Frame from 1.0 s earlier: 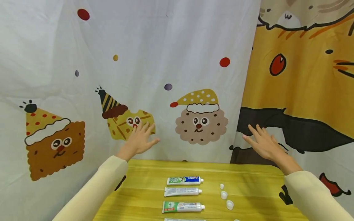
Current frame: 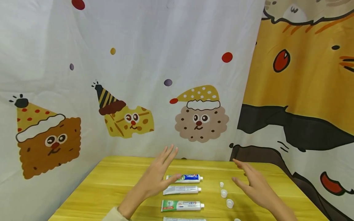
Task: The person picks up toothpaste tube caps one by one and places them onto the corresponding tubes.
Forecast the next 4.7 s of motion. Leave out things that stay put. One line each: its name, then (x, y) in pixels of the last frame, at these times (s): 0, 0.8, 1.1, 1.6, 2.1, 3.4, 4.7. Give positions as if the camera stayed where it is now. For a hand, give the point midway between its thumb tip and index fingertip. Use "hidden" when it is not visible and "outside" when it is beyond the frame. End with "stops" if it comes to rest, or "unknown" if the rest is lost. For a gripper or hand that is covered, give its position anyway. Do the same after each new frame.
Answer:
pale gray-white toothpaste tube: (184, 219) (184, 219) (184, 219) (184, 219) hidden (193, 169) (193, 166)
white toothpaste cap: (237, 220) (237, 220) (237, 220) (237, 220) (237, 219) (220, 173) (215, 158)
left hand: (180, 162) (196, 190) (197, 207) outside outside (198, 172) (197, 174)
right hand: (232, 169) (229, 206) (232, 214) (233, 220) outside (219, 177) (215, 156)

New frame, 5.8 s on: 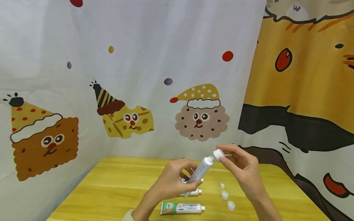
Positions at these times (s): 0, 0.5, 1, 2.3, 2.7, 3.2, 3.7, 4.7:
white toothpaste cap: (218, 154) (216, 154) (214, 157) (212, 159) stops
right hand: (220, 155) (219, 155) (217, 157) (213, 160) stops

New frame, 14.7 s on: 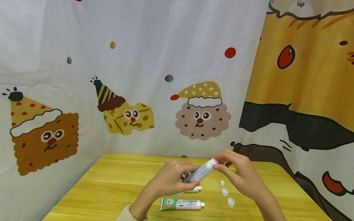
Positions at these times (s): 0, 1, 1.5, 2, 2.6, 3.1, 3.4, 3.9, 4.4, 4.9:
pale gray-white toothpaste tube: (195, 176) (195, 175) (196, 174) (192, 190) (190, 214) outside outside outside stops
white toothpaste cap: (212, 164) (213, 163) (213, 164) (209, 181) (210, 210) outside stops
left hand: (202, 178) (202, 178) (201, 178) (197, 195) (195, 219) outside outside (197, 218) (194, 204) (190, 207)
right hand: (214, 165) (213, 166) (214, 166) (225, 163) (226, 170) (226, 175) (228, 181) (228, 186) (226, 193) (227, 202)

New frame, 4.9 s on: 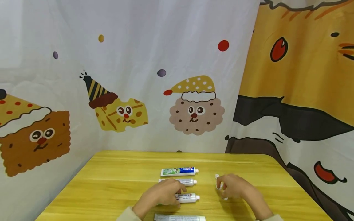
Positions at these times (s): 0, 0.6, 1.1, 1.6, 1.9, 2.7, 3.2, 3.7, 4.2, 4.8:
green and white toothpaste tube: (181, 198) (179, 198) (186, 183) (193, 169) (190, 161) (183, 159) (184, 170) (203, 176) (200, 175) (198, 173)
wide white toothpaste cap: (225, 196) (224, 194) (221, 184) (219, 168) (219, 159) (218, 157) (220, 157) stops
left hand: (185, 201) (180, 203) (188, 188) (192, 172) (192, 169) (192, 170) (192, 171) stops
right hand: (221, 195) (224, 196) (223, 186) (217, 168) (219, 160) (219, 158) stops

